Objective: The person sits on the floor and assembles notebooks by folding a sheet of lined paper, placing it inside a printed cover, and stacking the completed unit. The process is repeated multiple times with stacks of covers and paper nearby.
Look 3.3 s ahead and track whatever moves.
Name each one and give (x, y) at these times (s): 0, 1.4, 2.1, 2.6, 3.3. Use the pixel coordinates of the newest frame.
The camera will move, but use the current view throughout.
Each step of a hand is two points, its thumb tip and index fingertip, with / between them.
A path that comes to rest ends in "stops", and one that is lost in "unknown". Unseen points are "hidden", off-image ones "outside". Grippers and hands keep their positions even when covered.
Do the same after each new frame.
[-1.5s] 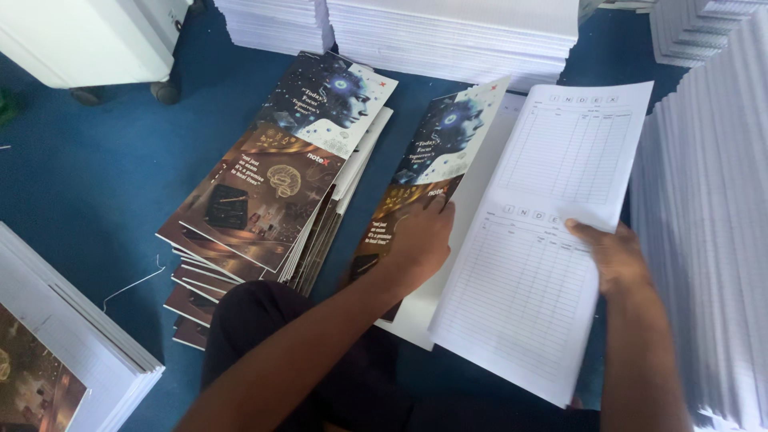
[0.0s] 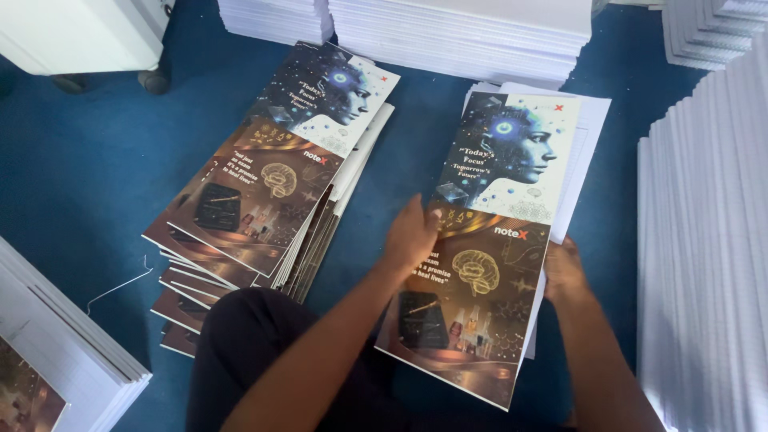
printed noteX notebook cover: (486, 238) (495, 222) (499, 217) (500, 228) (500, 233)
left hand: (439, 210)/(424, 198) (429, 197)/(437, 190) (432, 196)/(444, 190) (450, 209)/(454, 202) (451, 214)/(452, 209)
right hand: (536, 229)/(532, 228) (531, 241)/(530, 230) (535, 238)/(537, 231) (540, 250)/(545, 236) (573, 212)/(555, 224)

